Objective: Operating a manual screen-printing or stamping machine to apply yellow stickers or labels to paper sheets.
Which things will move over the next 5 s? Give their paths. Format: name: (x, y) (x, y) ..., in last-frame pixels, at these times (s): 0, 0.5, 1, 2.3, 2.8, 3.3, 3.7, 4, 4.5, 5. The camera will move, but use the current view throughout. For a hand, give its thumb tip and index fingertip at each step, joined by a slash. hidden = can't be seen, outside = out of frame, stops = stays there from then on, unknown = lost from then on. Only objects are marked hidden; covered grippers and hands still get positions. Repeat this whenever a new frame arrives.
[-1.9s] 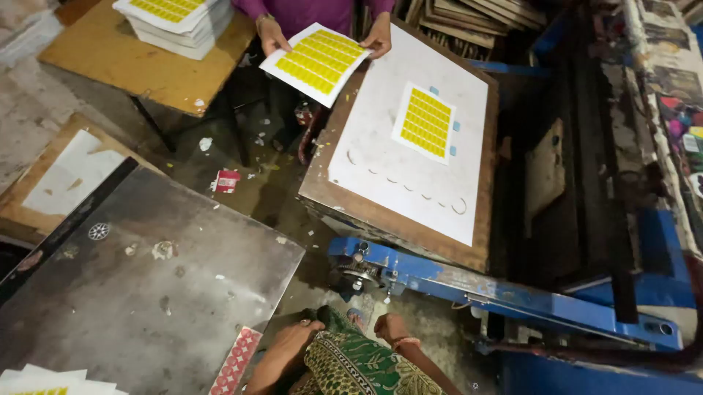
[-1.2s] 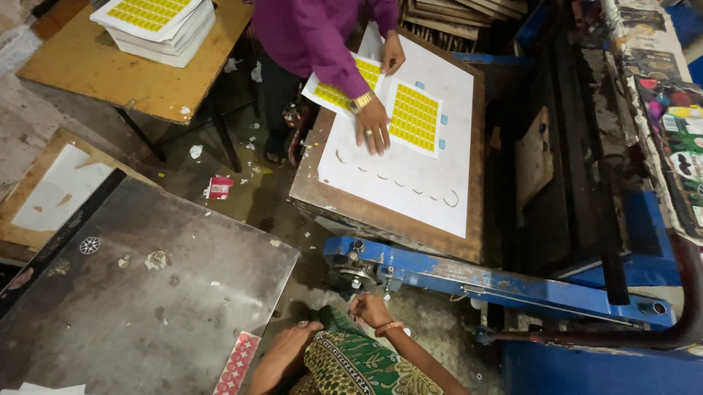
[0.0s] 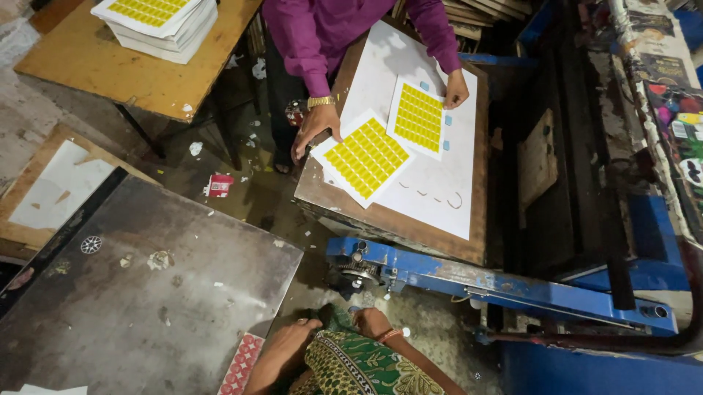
yellow label sheet: (418, 117) (418, 117) (418, 117) (418, 117) (418, 117) (418, 117) (418, 117) (504, 95) (334, 182) (238, 280)
left hand: (306, 332)/(318, 325) (304, 330)/(317, 322) (307, 332)/(319, 323) (265, 313)/(265, 290) (301, 302)/(294, 280) (364, 238)/(361, 229) (336, 263)/(332, 255) (313, 294)/(309, 287) (320, 265)/(301, 254) (193, 313)/(189, 312)
right hand: (359, 326)/(356, 322) (365, 327)/(364, 325) (380, 335)/(377, 333) (270, 323)/(267, 319) (290, 310)/(285, 310) (448, 215)/(445, 214) (578, 124)/(575, 121) (406, 160)/(429, 145) (358, 241)/(343, 231) (279, 312)/(273, 310)

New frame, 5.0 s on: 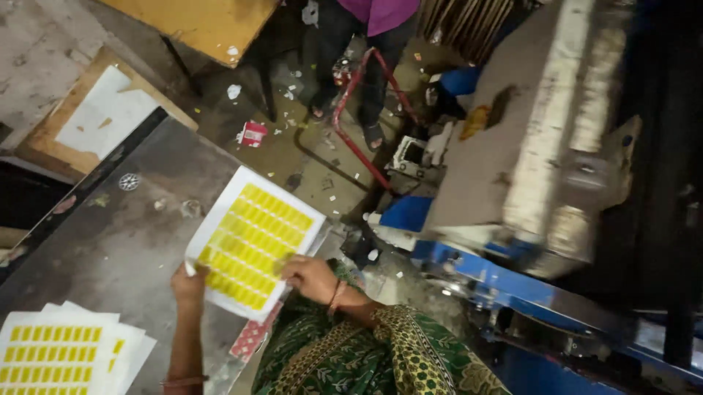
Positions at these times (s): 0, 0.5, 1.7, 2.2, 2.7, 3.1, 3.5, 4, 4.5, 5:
yellow label sheet: (255, 244) (212, 276) (207, 289) (207, 289) hidden hidden hidden hidden hidden hidden
yellow label sheet: hidden hidden (329, 179) (284, 219) (233, 273) (238, 270) (236, 271) (228, 273) (236, 260) (236, 242)
left hand: (204, 264)/(200, 262) (158, 280)/(136, 275) (317, 249)/(312, 241) (241, 259)/(247, 268) (184, 299)/(163, 304) (194, 302)/(174, 307) (196, 300)/(178, 304) (191, 296)/(165, 304) (191, 291)/(181, 281) (198, 282)/(196, 277)
right hand: (290, 280)/(284, 278) (349, 270)/(349, 269) (389, 222)/(376, 196) (282, 294)/(268, 277) (284, 252)/(286, 233) (273, 246)/(282, 239) (266, 251)/(277, 235) (265, 254)/(259, 248) (278, 238)/(273, 225) (292, 228)/(292, 224)

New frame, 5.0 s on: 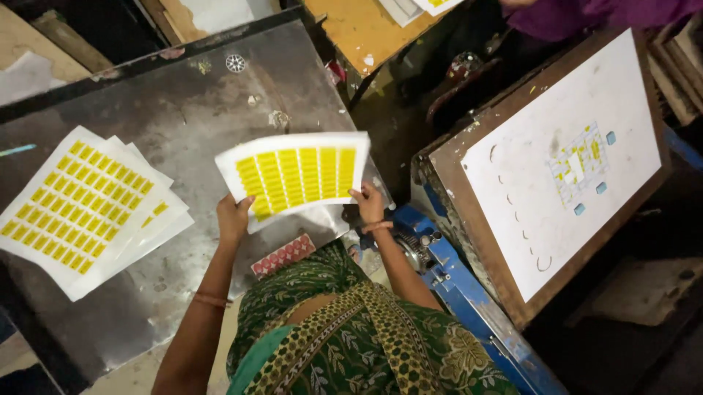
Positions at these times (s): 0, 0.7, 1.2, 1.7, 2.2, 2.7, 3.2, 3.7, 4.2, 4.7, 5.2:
yellow label sheet: (297, 178) (287, 186) (248, 179) stops
yellow label sheet: (596, 175) (596, 175) (596, 175) (596, 175) (596, 175) (596, 175) (596, 175) (596, 175) (596, 175) (596, 175) (448, 153)
left hand: (250, 198)/(249, 193) (255, 202)/(240, 190) (328, 183)/(326, 155) (338, 189)/(338, 157) (376, 212)/(374, 195) (352, 182)/(344, 216) (347, 188)/(350, 215) (384, 211)/(386, 208) (425, 222)/(427, 220) (382, 215)/(381, 213) (382, 193)/(381, 187)
right hand: (351, 190)/(351, 187) (355, 200)/(357, 196) (330, 232)/(328, 183) (333, 242)/(341, 201) (339, 234)/(339, 213) (338, 238)/(336, 232) (353, 259)/(345, 242) (423, 257)/(429, 253) (496, 273)/(495, 271) (683, 271)/(677, 267) (399, 228)/(417, 204)

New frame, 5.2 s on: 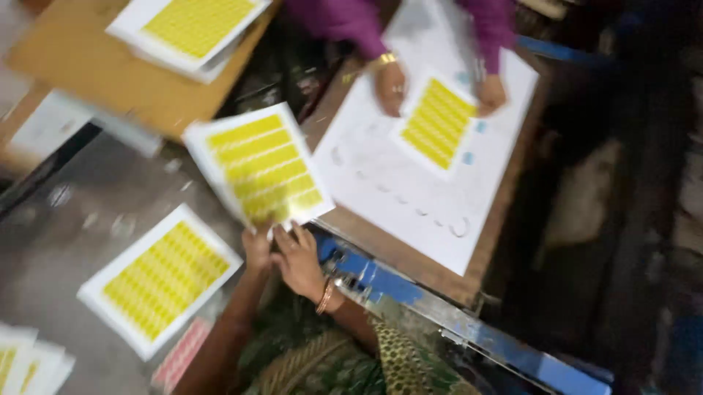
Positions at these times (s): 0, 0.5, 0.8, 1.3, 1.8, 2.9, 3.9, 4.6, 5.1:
yellow label sheet: (261, 168) (171, 265) (177, 268) (190, 270) (190, 270) hidden hidden hidden hidden
yellow label sheet: (437, 123) (437, 123) hidden hidden hidden (183, 276) (162, 289) stops
yellow label sheet: (196, 20) (196, 20) (196, 20) (196, 20) (196, 20) (196, 20) hidden (490, 141) (217, 217)
left hand: (267, 222)/(269, 215) (116, 278)/(104, 270) (116, 278)/(90, 262) (151, 267)/(136, 259) (280, 239)/(279, 225) (127, 303)/(121, 305) (238, 263)/(229, 249) (297, 265)/(296, 252) (174, 272)/(175, 271)
right hand: (272, 256)/(282, 224) (234, 272)/(231, 235) (246, 272)/(245, 242) (286, 275)/(288, 255) (657, 265)/(628, 250) (239, 293)/(236, 254) (358, 258)/(357, 257) (451, 174)/(478, 169) (261, 275)/(258, 256)

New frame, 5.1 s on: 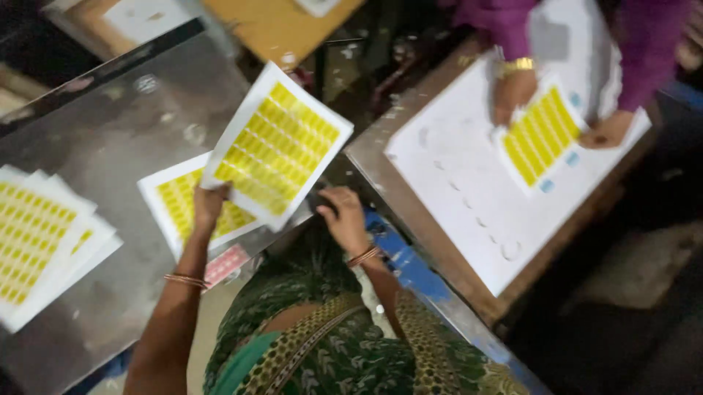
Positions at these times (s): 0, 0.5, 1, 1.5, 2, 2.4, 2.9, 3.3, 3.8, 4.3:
yellow label sheet: (277, 148) (238, 201) (243, 204) (205, 201) (205, 201) (205, 201) hidden hidden hidden hidden
yellow label sheet: (540, 135) hidden hidden hidden (576, 170) (326, 157) (237, 203) (237, 205) (238, 213) (238, 213)
left hand: (228, 184)/(228, 184) (179, 196)/(162, 183) (195, 181)/(183, 167) (309, 208)/(313, 200) (336, 221)/(338, 208) (270, 178)/(267, 172) (185, 194)/(166, 187) (182, 187)/(176, 176) (330, 218)/(325, 205) (331, 216)/(331, 207)
right hand: (319, 209)/(323, 190) (294, 228)/(305, 194) (308, 229)/(316, 212) (606, 308)/(583, 302) (496, 192)/(527, 193) (320, 211)/(328, 189) (293, 228)/(304, 197) (297, 223)/(308, 202) (433, 257)/(426, 256) (605, 228)/(598, 223)

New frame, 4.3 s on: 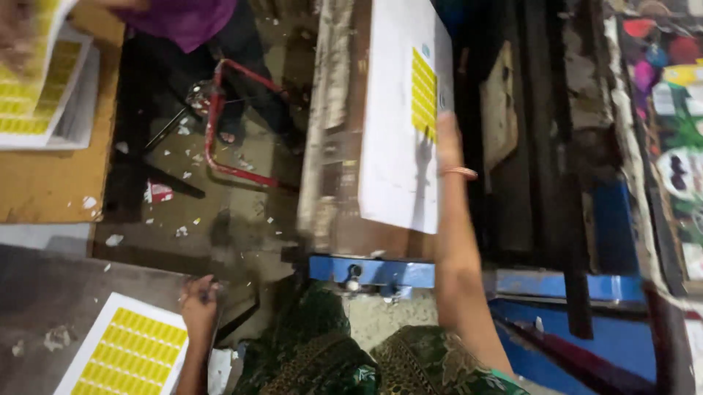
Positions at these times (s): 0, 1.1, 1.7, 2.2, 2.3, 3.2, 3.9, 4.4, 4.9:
yellow label sheet: (424, 93) (158, 330) (152, 334) (152, 334) (152, 334) (152, 334) hidden hidden hidden
yellow label sheet: (31, 49) hidden hidden hidden hidden (154, 319) (162, 338) (137, 364) (137, 364)
left hand: (214, 286)/(209, 277) (79, 380)/(37, 382) (163, 322)/(147, 314) (230, 268)/(220, 259) (234, 271)/(227, 261) (105, 376)/(105, 391) (93, 369)/(74, 365) (222, 292)/(213, 284) (242, 286)/(236, 277)
right hand: (443, 117)/(440, 114) (203, 322)/(190, 291) (270, 298)/(266, 288) (590, 165)/(563, 155) (574, 121)/(561, 110) (207, 325)/(194, 293) (225, 314)/(215, 293) (323, 262)/(322, 266) (497, 140)/(490, 130)

